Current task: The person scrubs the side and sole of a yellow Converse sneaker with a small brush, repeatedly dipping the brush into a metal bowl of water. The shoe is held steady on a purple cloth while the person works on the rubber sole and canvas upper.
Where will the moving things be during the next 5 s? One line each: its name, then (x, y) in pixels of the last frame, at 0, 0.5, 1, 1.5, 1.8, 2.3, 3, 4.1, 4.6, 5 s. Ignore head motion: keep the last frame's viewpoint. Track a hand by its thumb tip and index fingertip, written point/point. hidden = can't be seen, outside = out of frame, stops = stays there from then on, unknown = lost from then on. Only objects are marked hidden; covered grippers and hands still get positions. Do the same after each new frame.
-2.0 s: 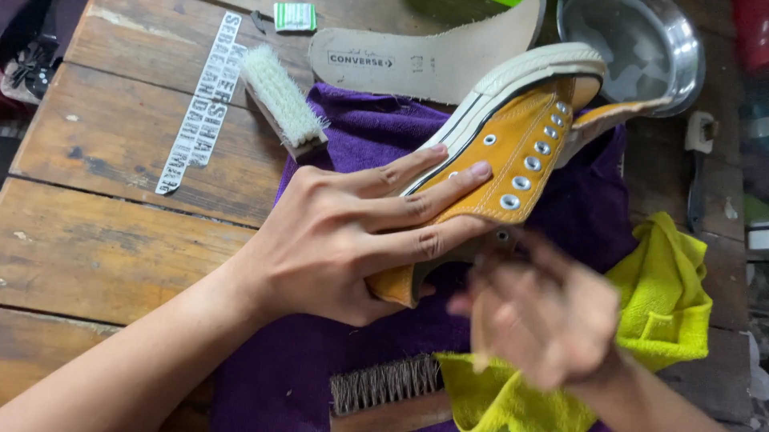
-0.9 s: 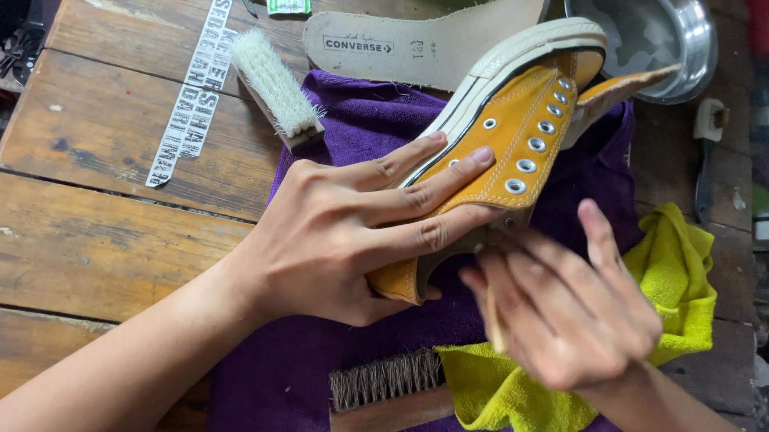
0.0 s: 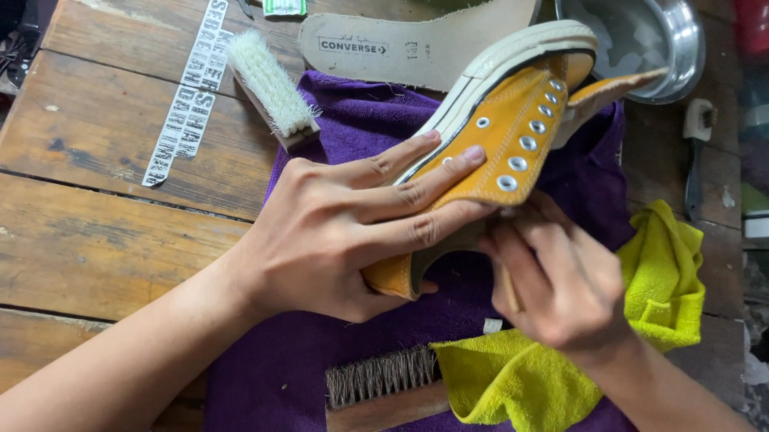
yellow Converse sneaker: (493, 150) (491, 156) (494, 162) (489, 160) (489, 156) (475, 155) (484, 165) (477, 160) (482, 163) (484, 160)
wooden toothbrush: (506, 278) (489, 313) (478, 356) (461, 355) (467, 352) (468, 334) (485, 327) (483, 295) (482, 339) (481, 327)
left hand: (423, 253)/(485, 207) (415, 247)/(485, 209) (412, 258)/(484, 214) (405, 248)/(481, 212) (401, 252)/(482, 209) (428, 261)/(477, 196) (439, 276)/(479, 205) (433, 280)/(461, 204) (432, 276)/(467, 208) (425, 264)/(470, 200)
right hand: (478, 258)/(490, 237) (484, 302)/(454, 280) (448, 308)/(465, 287) (444, 306)/(461, 285) (449, 298)/(460, 283) (451, 297)/(466, 277) (458, 282)/(475, 272) (462, 269)/(470, 259) (446, 302)/(474, 299) (473, 295)/(459, 287)

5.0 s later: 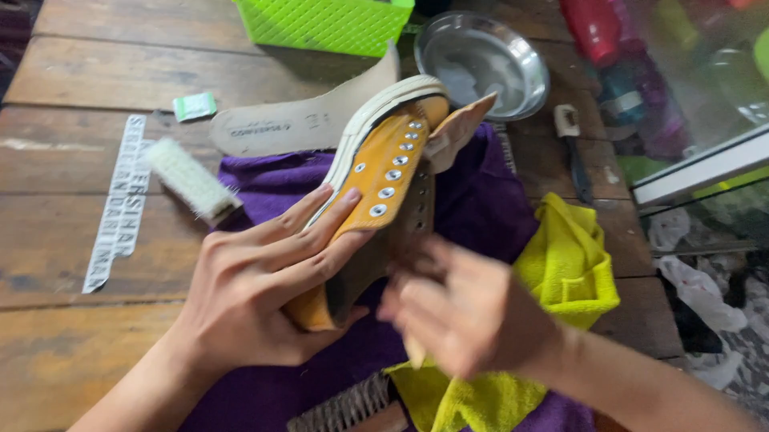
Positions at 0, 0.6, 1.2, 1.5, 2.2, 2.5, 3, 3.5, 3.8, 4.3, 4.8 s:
wooden toothbrush: (411, 340) (419, 330) (419, 364) (422, 364) (438, 314) (441, 311) (424, 384) (451, 306) (449, 305) (422, 387) (433, 316)
left hand: (352, 296)/(369, 233) (361, 294)/(382, 231) (363, 301)/(381, 239) (361, 301)/(381, 241) (350, 300)/(385, 241) (353, 301)/(382, 230) (350, 301)/(385, 242) (363, 307)/(381, 241) (368, 308)/(377, 240) (358, 298)/(389, 229) (361, 297)/(392, 236)
right hand: (395, 312)/(389, 309) (379, 311)/(399, 299) (386, 329)/(399, 305) (386, 332)/(400, 311) (401, 301)/(408, 293) (404, 292)/(411, 284) (392, 339)/(408, 320) (405, 287)/(414, 280) (403, 278)/(424, 283) (392, 338)/(407, 320) (407, 296)/(407, 282)

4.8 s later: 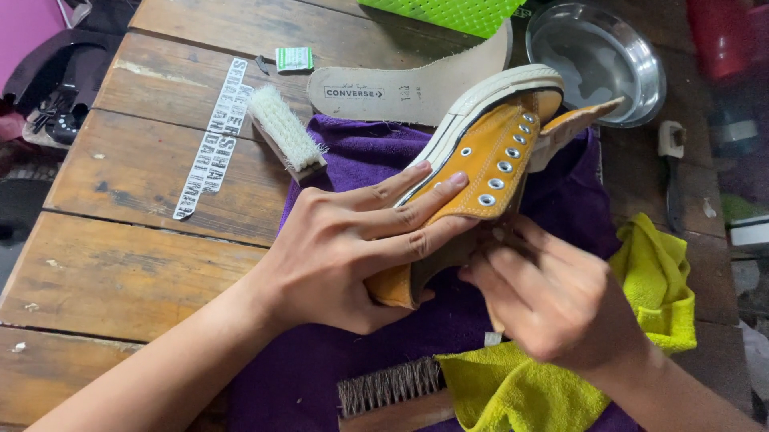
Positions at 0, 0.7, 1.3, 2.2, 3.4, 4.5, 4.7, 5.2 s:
yellow Converse sneaker: (475, 182) (473, 185) (478, 187) (479, 189) (482, 190) stops
wooden toothbrush: (494, 314) (476, 376) (468, 386) (556, 289) (561, 335) (493, 287) (533, 343) (494, 287)
left hand: (424, 281)/(474, 224) (421, 281)/(469, 227) (433, 282)/(473, 232) (417, 282)/(476, 232) (418, 261)/(477, 243) (416, 260)/(475, 244) (412, 260)/(474, 245) (410, 258)/(474, 244)
right hand: (470, 288)/(470, 274) (454, 323)/(468, 296) (437, 338)/(458, 315) (537, 310)/(530, 273) (522, 310)/(522, 259) (489, 332)/(494, 283) (505, 297)/(518, 282) (487, 330)/(489, 284)

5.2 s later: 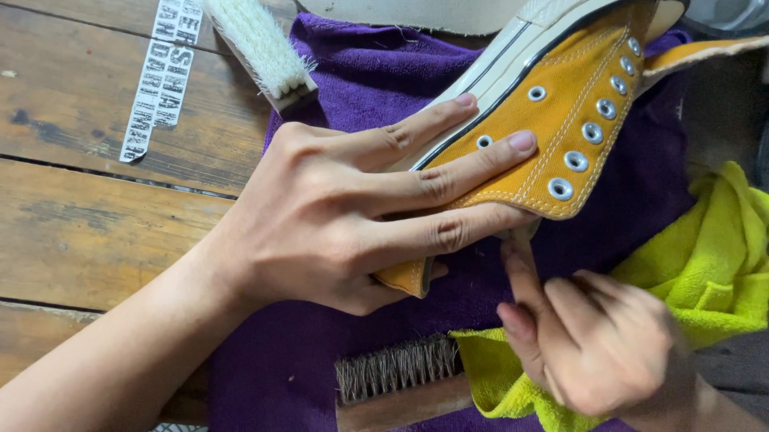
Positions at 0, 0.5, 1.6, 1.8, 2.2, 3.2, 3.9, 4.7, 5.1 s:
yellow Converse sneaker: (542, 132) (536, 131) (526, 130) (534, 137) (530, 139) (524, 136) (519, 129) stops
wooden toothbrush: (525, 252) (560, 338) (494, 261) (533, 348) (536, 363) (517, 316) (516, 336) hidden hidden
left hand: (425, 220)/(516, 205) (425, 224)/(515, 206) (415, 235)/(511, 205) (419, 237)/(515, 210) (416, 240)/(516, 210) (405, 239)/(516, 202) (418, 254)/(510, 193) (426, 255)/(512, 197) (413, 245)/(513, 198)
right hand: (512, 302)/(519, 247) (521, 288)/(526, 233) (477, 322)/(493, 261) (496, 297)/(506, 243) (500, 304)/(508, 251) (485, 247)/(525, 280) (480, 247)/(518, 277) (494, 219)/(524, 256) (488, 244)/(519, 227)

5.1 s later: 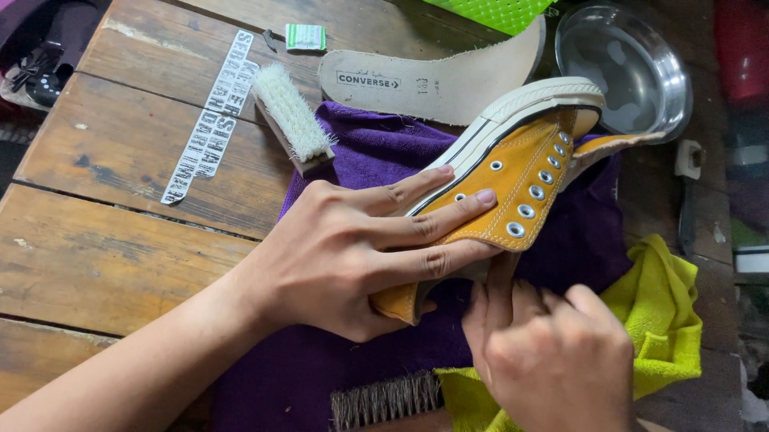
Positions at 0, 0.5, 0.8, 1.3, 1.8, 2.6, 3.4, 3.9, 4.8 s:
wooden toothbrush: hidden (491, 282) (494, 317) (501, 380) hidden hidden hidden hidden hidden
right hand: (473, 288)/(498, 275) (476, 309)/(505, 258) (474, 301)/(501, 280) (485, 297)/(510, 290) (483, 300)/(489, 300) (482, 291)/(494, 275) (490, 295)/(491, 305) (488, 296)/(499, 295) (477, 283)/(483, 291)

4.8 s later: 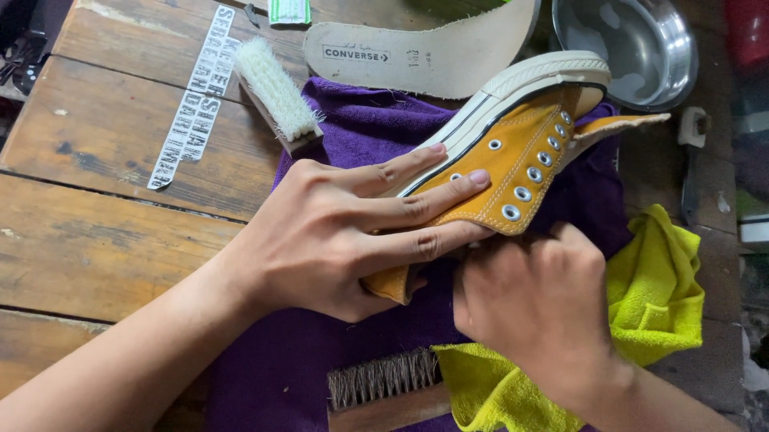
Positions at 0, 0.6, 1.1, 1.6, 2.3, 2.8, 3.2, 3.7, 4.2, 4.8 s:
wooden toothbrush: hidden (476, 368) (490, 332) (585, 233) (698, 115) (692, 121) (692, 119) (707, 120) (709, 127) (702, 123)
left hand: (401, 253)/(488, 228) (410, 257)/(481, 231) (418, 276)/(482, 235) (435, 281)/(482, 221) (433, 276)/(478, 232) (425, 265)/(478, 231) (419, 266)/(475, 237) (411, 270)/(469, 228) (423, 279)/(474, 238) (418, 272)/(474, 246)
right hand: (476, 264)/(483, 272) (420, 297)/(496, 240) (455, 265)/(496, 269) unknown

